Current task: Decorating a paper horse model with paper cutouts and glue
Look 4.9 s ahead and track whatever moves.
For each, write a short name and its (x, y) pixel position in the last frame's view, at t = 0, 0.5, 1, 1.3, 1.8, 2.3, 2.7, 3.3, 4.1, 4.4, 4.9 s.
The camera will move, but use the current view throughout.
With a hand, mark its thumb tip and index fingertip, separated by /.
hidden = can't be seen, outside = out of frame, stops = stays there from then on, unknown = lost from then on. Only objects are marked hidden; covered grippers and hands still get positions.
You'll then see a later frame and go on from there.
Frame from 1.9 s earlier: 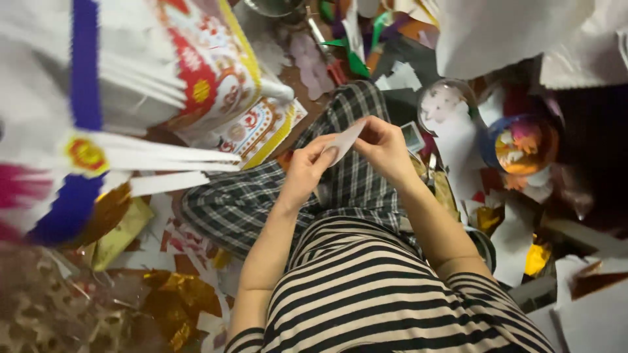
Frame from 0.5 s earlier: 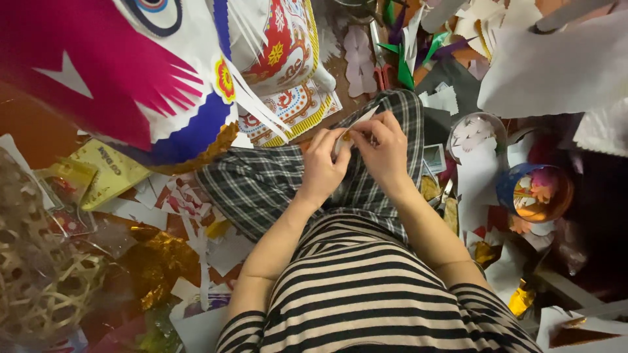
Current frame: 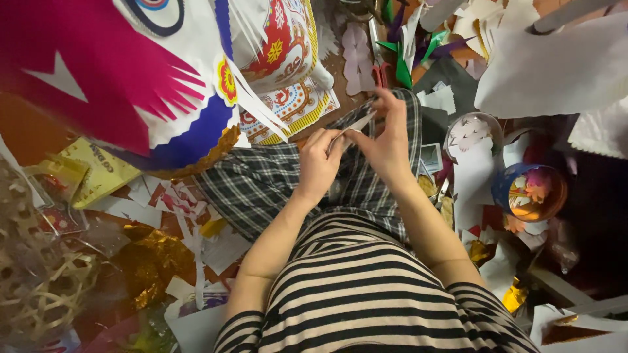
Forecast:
white paper ear with gold center: (353, 127) (352, 139) (323, 141) (321, 125) stops
white paper ear: hidden hidden (416, 44) (416, 44) (416, 44) (373, 76) (342, 25) (345, 77) (352, 167) (367, 174) (360, 164)
left hand: (342, 135)/(344, 137) (340, 146)/(343, 146) (320, 146)/(320, 140) (304, 139)/(289, 115) (308, 156)/(306, 146) (326, 137)/(327, 118) (317, 128)/(317, 119) (312, 124)/(311, 119) (338, 173)/(337, 176) (336, 180)/(334, 182) (347, 171)/(346, 171)
right hand: (347, 130)/(378, 93) (343, 144)/(364, 90) (367, 131)/(380, 102) (403, 119)/(405, 105) (415, 76)/(413, 77) (390, 97)/(391, 103) (342, 37)/(337, 27) (339, 12)/outside (365, 168)/(367, 166) (398, 177)/(392, 176) (513, 182)/(515, 183)

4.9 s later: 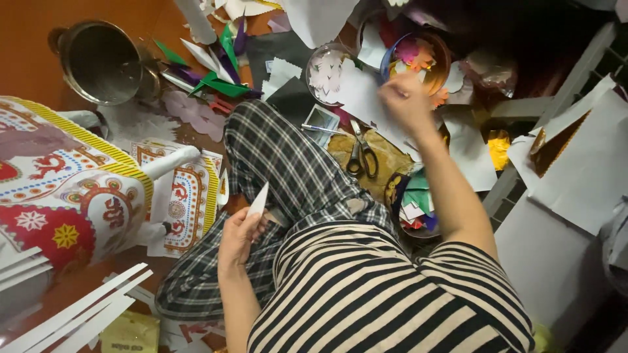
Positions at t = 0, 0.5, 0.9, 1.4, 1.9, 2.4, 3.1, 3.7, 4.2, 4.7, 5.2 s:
white paper ear: (258, 202) (252, 195) (250, 195) (253, 190) (218, 189) (216, 195) (221, 190) (225, 197) (239, 207) (207, 199) hidden
small gold foil strip: hidden hidden hidden (373, 72) (235, 171) (240, 189) (229, 195) (230, 196) (245, 202) (213, 197) hidden
left hand: (259, 213)/(262, 210) (254, 206)/(262, 202) (253, 206)/(261, 203) (258, 199)/(268, 191) (234, 192)/(246, 179) (231, 198)/(237, 187) (232, 202)/(232, 196) (234, 204)/(238, 199) (261, 219)/(259, 211) (222, 213)/(222, 215) (223, 185)/(219, 187)
right hand: (382, 91)/(383, 90) (434, 77)/(429, 67) (434, 77)/(433, 71) (397, 92)/(391, 74) (252, 179)/(238, 176) (239, 184)/(237, 180) (230, 191)/(219, 155) (229, 191)/(217, 158) (240, 193)/(225, 170) (214, 162)/(203, 152) (133, 56)/(135, 55)

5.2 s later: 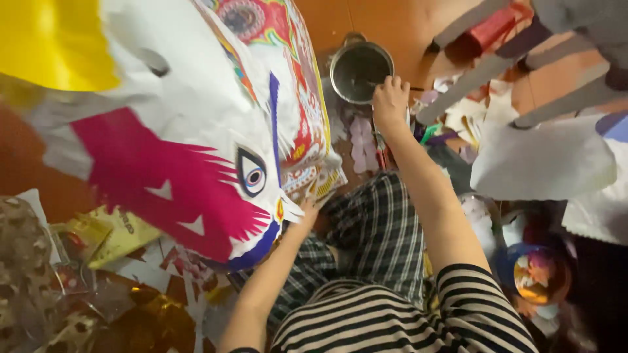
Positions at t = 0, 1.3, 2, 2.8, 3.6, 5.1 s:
white paper ear with gold center: (325, 205) (325, 205) (325, 205) (325, 205) hidden outside
white paper ear: hidden (315, 213) (284, 211) (289, 221) (309, 215) hidden
thin glue stick: hidden (365, 100) (344, 224) (342, 225) (364, 102) hidden
left hand: (322, 203)/(318, 201) (322, 223)/(319, 222) (294, 219)/(299, 217) (287, 230)/(290, 237) (309, 224)/(311, 225) unknown
right hand: (379, 91)/(380, 91) (382, 136)/(382, 126) (373, 238)/(367, 228) (375, 238)/(369, 233) (377, 123)/(378, 116) outside/(154, 9)

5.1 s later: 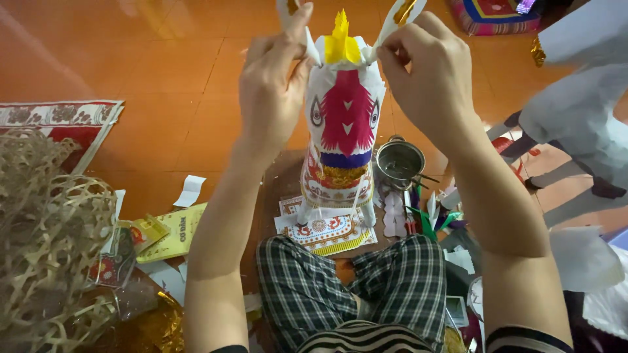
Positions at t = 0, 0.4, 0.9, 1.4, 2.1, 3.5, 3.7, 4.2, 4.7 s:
white paper ear with gold center: (399, 18) (395, 26) (388, 33) (388, 38) (381, 42) (378, 41) (380, 40) (382, 40) hidden
white paper ear: (294, 16) (301, 22) (315, 35) (302, 36) (297, 35) (301, 37) (297, 34) (298, 35) hidden
small gold foil strip: (292, 6) (304, 16) (316, 29) (304, 33) (297, 31) (302, 33) (299, 30) (300, 33) hidden
left hand: (308, 59)/(306, 17) (316, 64)/(320, 14) (303, 77)/(349, 47) (313, 81)/(335, 39) (324, 73)/(336, 27) (327, 71)/(325, 17) (313, 62)/(323, 14) (346, 53)/(364, 23) unknown
right hand: (389, 49)/(392, 56) (376, 80)/(369, 66) (390, 92)/(369, 68) (392, 84)/(375, 66) (387, 93)/(367, 84) (394, 83)/(363, 71) (393, 84)/(363, 67) (402, 90)/(363, 75) (409, 102)/(394, 83)

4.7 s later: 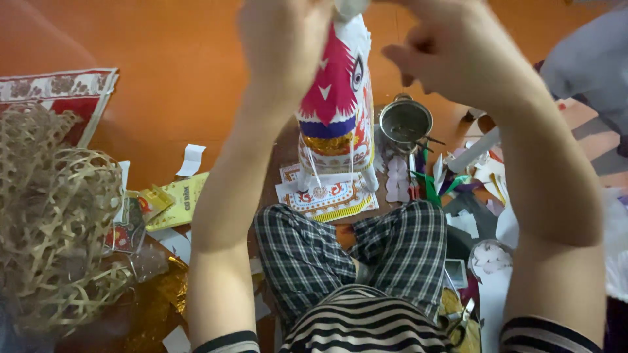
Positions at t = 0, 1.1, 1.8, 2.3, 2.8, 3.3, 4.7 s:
pink paper flower: hidden (571, 319) (566, 324) (522, 271) (429, 240) (546, 339) (546, 347)
orange paper flower: hidden (576, 335) (576, 335) (576, 335) (576, 335) hidden (448, 240)
right hand: (400, 52)/(382, 28) (528, 306)/(524, 310) (556, 325)/(560, 325) (527, 275)/(528, 276) (443, 241)/(441, 240) (557, 343)/(565, 344) (446, 246)/(453, 250)

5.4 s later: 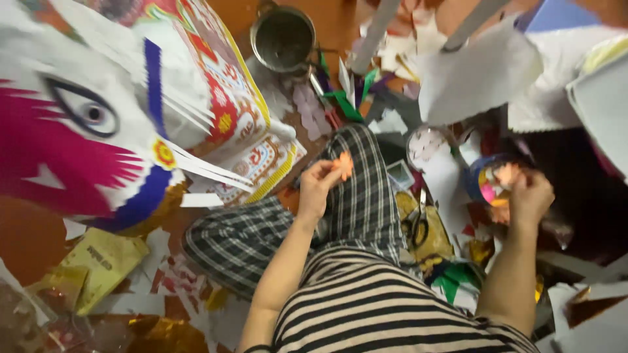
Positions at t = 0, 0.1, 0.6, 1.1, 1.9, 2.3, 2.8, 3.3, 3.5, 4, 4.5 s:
thin glue stick: hidden hidden hidden (295, 48) (290, 66) (282, 45) (298, 168) (299, 167) (304, 167) (297, 170) (301, 159)
orange paper flower: (344, 165) (337, 170) (296, 207) (303, 202) (290, 189) (271, 188) (261, 164) (266, 161) (264, 165) (266, 155) (265, 158)
left hand: (340, 170)/(340, 170) (334, 172)/(333, 173) (299, 203)/(297, 199) (305, 203)/(303, 194) (289, 192)/(289, 189) (272, 190)/(271, 190) (259, 160)/(259, 158) (259, 163)/(266, 162) (257, 163)/(264, 161) (263, 162)/(268, 156) (264, 160)/(268, 154)
right hand: (518, 179)/(519, 172) (515, 179)/(521, 178) (353, 102)/(350, 99) (305, 62)/(302, 59) (296, 91)/(294, 84) (301, 76)/(295, 71) (335, 178)/(322, 172) (333, 180)/(319, 174) (337, 179)/(321, 171) (337, 182)/(325, 177) (337, 172)/(324, 165)

